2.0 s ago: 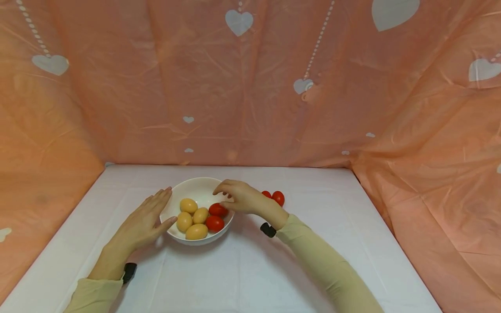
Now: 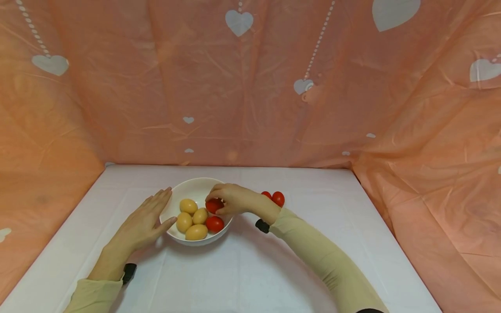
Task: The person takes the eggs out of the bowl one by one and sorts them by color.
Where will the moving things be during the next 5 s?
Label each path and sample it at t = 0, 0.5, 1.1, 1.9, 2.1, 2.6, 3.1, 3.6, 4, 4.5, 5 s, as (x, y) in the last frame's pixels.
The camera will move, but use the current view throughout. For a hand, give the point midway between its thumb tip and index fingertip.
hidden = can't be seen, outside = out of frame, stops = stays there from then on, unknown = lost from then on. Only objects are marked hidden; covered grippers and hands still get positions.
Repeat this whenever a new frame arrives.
red egg: (214, 205) (214, 200) (228, 190) (260, 186) (268, 186) (285, 186) (294, 192) (292, 199) stops
right hand: (208, 209) (209, 202) (223, 192) (255, 187) (263, 186) (281, 186) (290, 191) (287, 197) (286, 198) (286, 197) (284, 190)

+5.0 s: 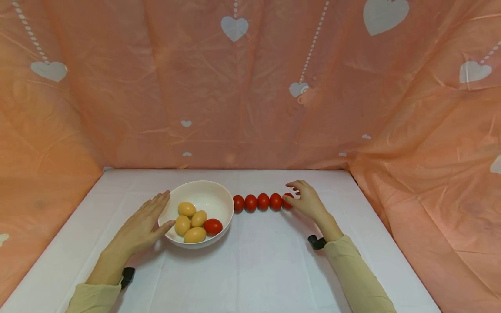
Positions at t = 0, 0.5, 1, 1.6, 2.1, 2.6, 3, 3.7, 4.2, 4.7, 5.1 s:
red egg: (213, 227) (213, 227) (213, 227) (213, 227) (213, 227) (212, 227) (211, 227) (209, 222) (207, 212) (218, 201) (236, 194)
right hand: (282, 192) (262, 189) (238, 194) (211, 212) (206, 223) (204, 227) (204, 228) (202, 223) (202, 214) (215, 202) (234, 194)

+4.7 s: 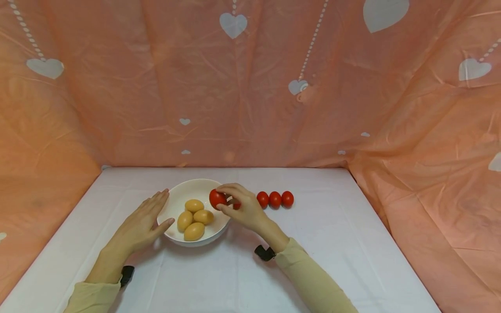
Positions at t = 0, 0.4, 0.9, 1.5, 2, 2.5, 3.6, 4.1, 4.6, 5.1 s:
red egg: (218, 199) (236, 192) (262, 185) (289, 182) (301, 187) (302, 195) (300, 199) stops
right hand: (214, 200) (234, 193) (260, 185) (288, 180) (298, 183) (298, 191) (296, 193) (296, 186) (275, 178) (242, 179)

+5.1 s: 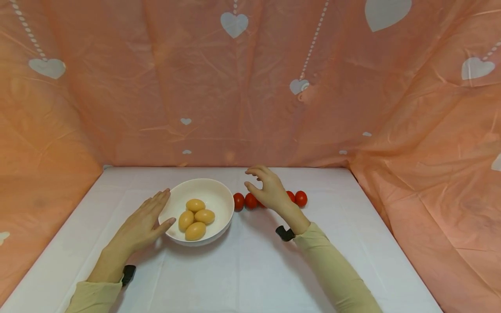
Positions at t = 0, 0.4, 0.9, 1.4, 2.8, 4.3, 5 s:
yellow egg: (196, 205) (196, 205) (196, 205) (194, 205) (198, 203) (248, 210) (244, 229)
right hand: (243, 179) (217, 188) (198, 200) (190, 207) (192, 204) (244, 211) (240, 229)

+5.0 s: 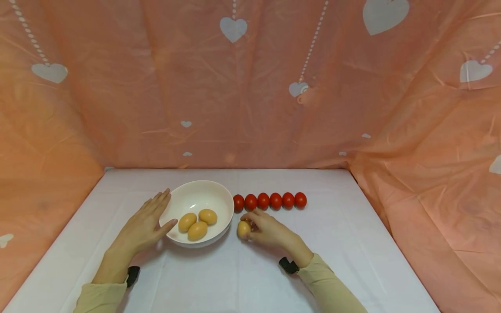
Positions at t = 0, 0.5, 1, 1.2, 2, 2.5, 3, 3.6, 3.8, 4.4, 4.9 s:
right hand: (241, 230) (239, 230) (239, 230) (240, 227) (225, 206) (209, 207) (203, 214) (203, 219) (203, 219) (202, 216) (204, 210)

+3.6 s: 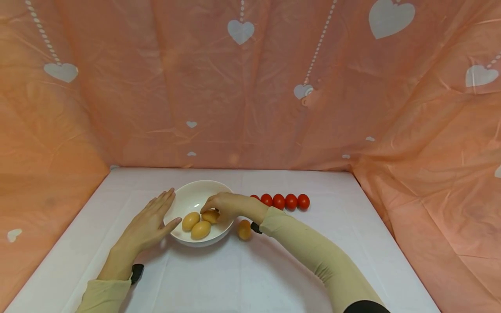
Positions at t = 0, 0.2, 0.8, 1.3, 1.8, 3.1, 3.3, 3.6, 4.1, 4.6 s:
yellow egg: (211, 217) (211, 217) (210, 214) (211, 209) (217, 201) (252, 206) (256, 210) (258, 217) (260, 226) (260, 229)
right hand: (206, 218) (207, 218) (206, 216) (208, 210) (213, 204) (247, 208) (251, 212) (255, 218) (256, 227) (254, 230)

